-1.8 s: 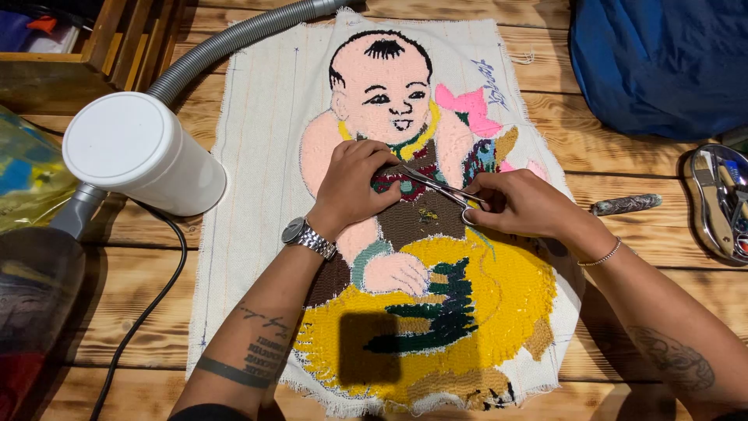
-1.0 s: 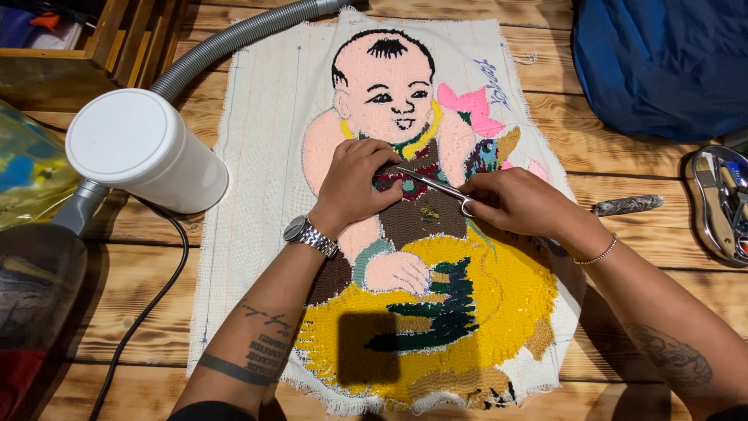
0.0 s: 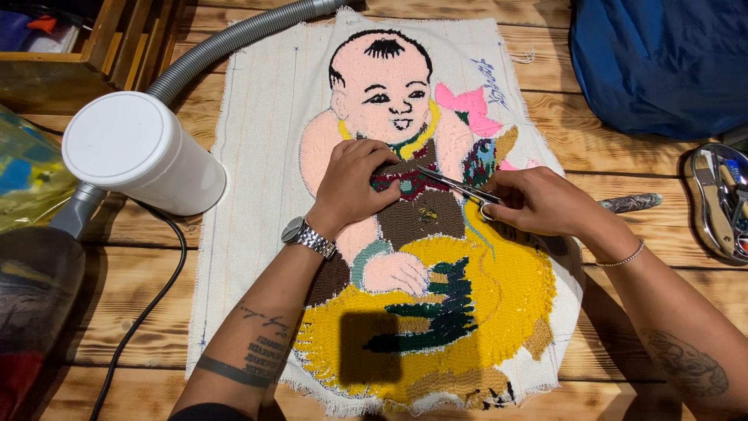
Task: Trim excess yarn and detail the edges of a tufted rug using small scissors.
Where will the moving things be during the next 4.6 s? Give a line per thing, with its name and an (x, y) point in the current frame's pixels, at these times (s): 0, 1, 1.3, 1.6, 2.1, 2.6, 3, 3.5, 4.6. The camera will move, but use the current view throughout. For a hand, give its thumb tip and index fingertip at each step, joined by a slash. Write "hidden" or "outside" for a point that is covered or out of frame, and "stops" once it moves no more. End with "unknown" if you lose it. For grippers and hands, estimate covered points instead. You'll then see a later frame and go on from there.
small metal scissors: (463, 188) (462, 188) (465, 188) (464, 189) (463, 189) (463, 189) (467, 190) (469, 182) (468, 172)
left hand: (398, 185)/(393, 163) (398, 185)/(394, 163) (400, 184)/(395, 163) (408, 171)/(409, 162) (414, 164)/(411, 163) (413, 163)/(410, 160) (404, 153)/(402, 155) (386, 169)/(385, 167) (430, 205)/(424, 200)

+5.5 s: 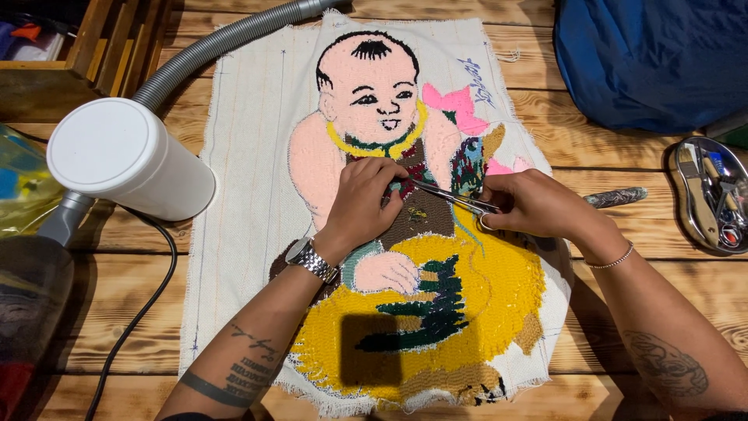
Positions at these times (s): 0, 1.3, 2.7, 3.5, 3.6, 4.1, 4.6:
small metal scissors: (458, 199) (472, 200) (478, 193) (551, 153) (558, 152) (556, 214) (593, 238)
tufted rug with baby design: (375, 215) (375, 215) (375, 215) (375, 215) (375, 215) (375, 215) (388, 230)
left hand: (397, 193)/(402, 175) (408, 175)/(407, 169) (396, 187)/(391, 182) (492, 298)/(473, 278) (498, 311)/(475, 286) (324, 200)/(309, 199) (249, 261)/(224, 276)
right hand: (485, 225)/(492, 208) (499, 229)/(510, 213) (499, 222)/(508, 204) (544, 189)/(561, 185) (545, 189)/(571, 186) (541, 244)/(555, 237) (559, 268)/(560, 255)

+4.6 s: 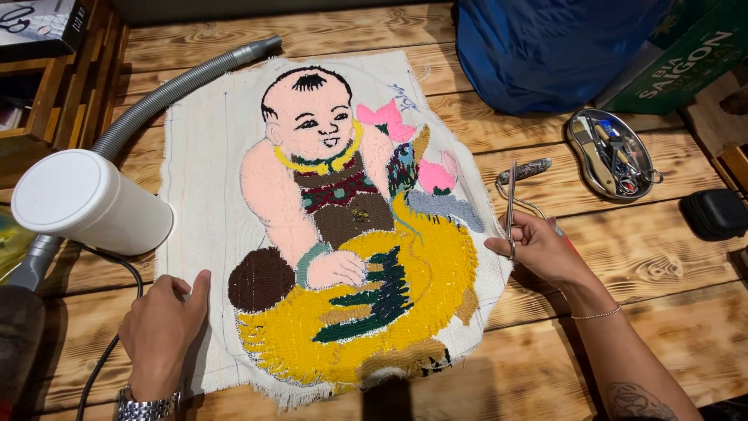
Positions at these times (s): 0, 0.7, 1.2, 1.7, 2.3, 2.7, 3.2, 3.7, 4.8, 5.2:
small metal scissors: (511, 214) (506, 249) (530, 253) (538, 264) (538, 229) (473, 187) (481, 185) (483, 178) (487, 181) (425, 241)
tufted rug with baby design: (328, 226) (329, 228) (336, 231) (346, 238) (338, 239) stops
left hand: (207, 277)/(185, 296) (210, 308)/(167, 321) (203, 310)/(158, 314) (176, 307)/(175, 331) (191, 286)/(169, 303) (364, 190)/(350, 185) (425, 163)/(420, 166) (455, 127)/(448, 132) (401, 225)/(400, 229) (368, 236)/(363, 234)
right hand: (488, 244)/(489, 234) (488, 276)/(477, 267) (507, 288)/(489, 271) (518, 302)/(497, 274) (521, 255)/(531, 262) (473, 216)/(482, 223) (482, 212)/(509, 216) (483, 203)/(513, 206) (486, 210)/(509, 204) (442, 270)/(457, 251)

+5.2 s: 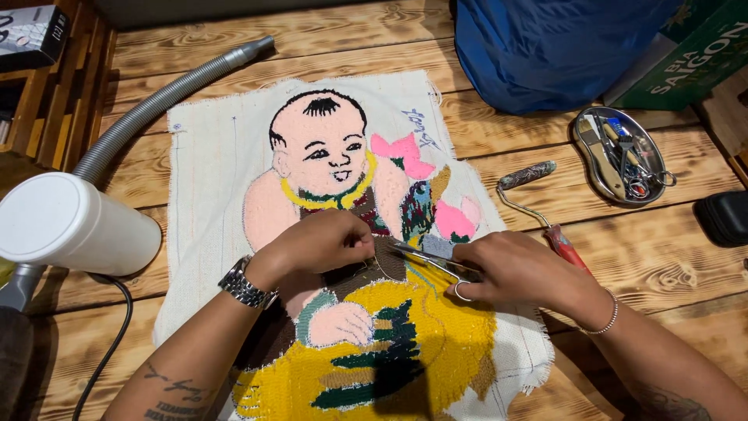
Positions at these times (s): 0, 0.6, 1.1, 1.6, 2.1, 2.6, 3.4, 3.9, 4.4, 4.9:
small metal scissors: (435, 263) (451, 231) (474, 166) (448, 127) (430, 145) (467, 154) (459, 195) (450, 196) (456, 195) (448, 182)
loose white thread: (379, 264) (377, 248) stops
left hand: (373, 257)/(368, 253) (378, 230)/(380, 221) (403, 163)/(420, 140) (409, 164)/(415, 145) (400, 167)/(412, 145) (416, 179)/(414, 176) (408, 169)/(405, 168) (409, 169)/(407, 170) (402, 177)/(399, 175) (368, 250)/(364, 249)
right hand: (453, 296)/(470, 273) (466, 266)/(475, 244) (474, 199)/(483, 190) (450, 159)/(460, 149) (437, 172)/(440, 159) (473, 191)/(476, 174) (478, 220)/(473, 201) (470, 219)/(464, 204) (475, 225)/(472, 200) (466, 211)/(464, 195)

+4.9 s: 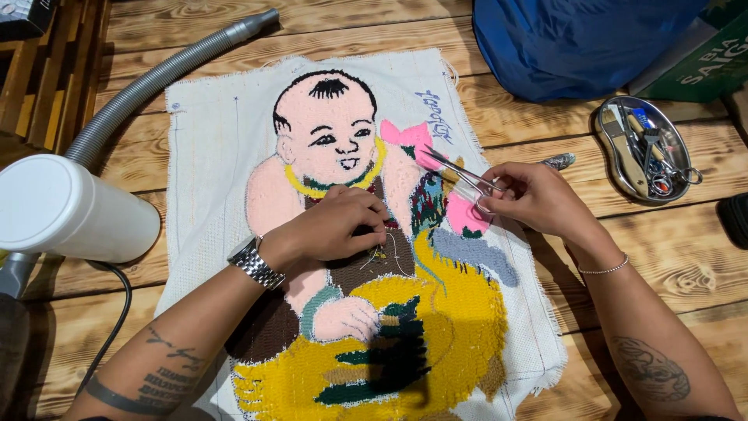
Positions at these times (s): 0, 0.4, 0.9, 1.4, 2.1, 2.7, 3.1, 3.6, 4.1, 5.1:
small metal scissors: (465, 174) (467, 169) (466, 191) (461, 191) (456, 186) (455, 186) (457, 187) (458, 188) (470, 184) (467, 177)
left hand: (381, 245)/(376, 243) (388, 213)/(386, 206) (416, 162)/(419, 158) (423, 158)/(418, 158) (418, 155)/(415, 155) (420, 156)/(417, 153) (420, 152)/(417, 152) (416, 158)/(419, 153) (415, 150)/(407, 152) (427, 149)/(422, 151)
right hand: (484, 205)/(482, 188) (480, 201)/(490, 190) (483, 224)/(493, 214) (479, 225)/(487, 211) (472, 214)/(483, 202) (471, 213)/(480, 205) (472, 213)/(481, 204) (473, 219)/(488, 206) (479, 213)/(496, 201) (482, 200)/(490, 186)

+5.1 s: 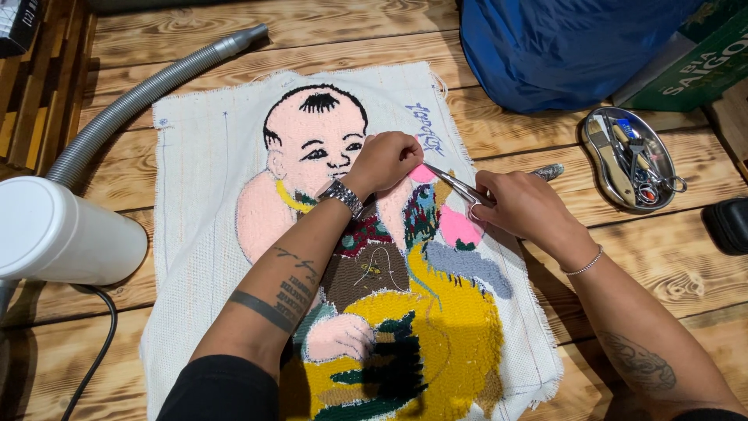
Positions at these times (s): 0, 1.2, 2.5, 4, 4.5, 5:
small metal scissors: (460, 188) (461, 185) (455, 182) (439, 181) stops
left hand: (420, 159)/(416, 161) (382, 256)/(375, 255) (401, 158)/(408, 144) (403, 147)/(404, 146) stops
right hand: (476, 211)/(483, 197) (471, 214)/(488, 200) (464, 217)/(477, 203) (449, 211)/(461, 198) (447, 206)/(459, 198) (449, 203)/(460, 197)

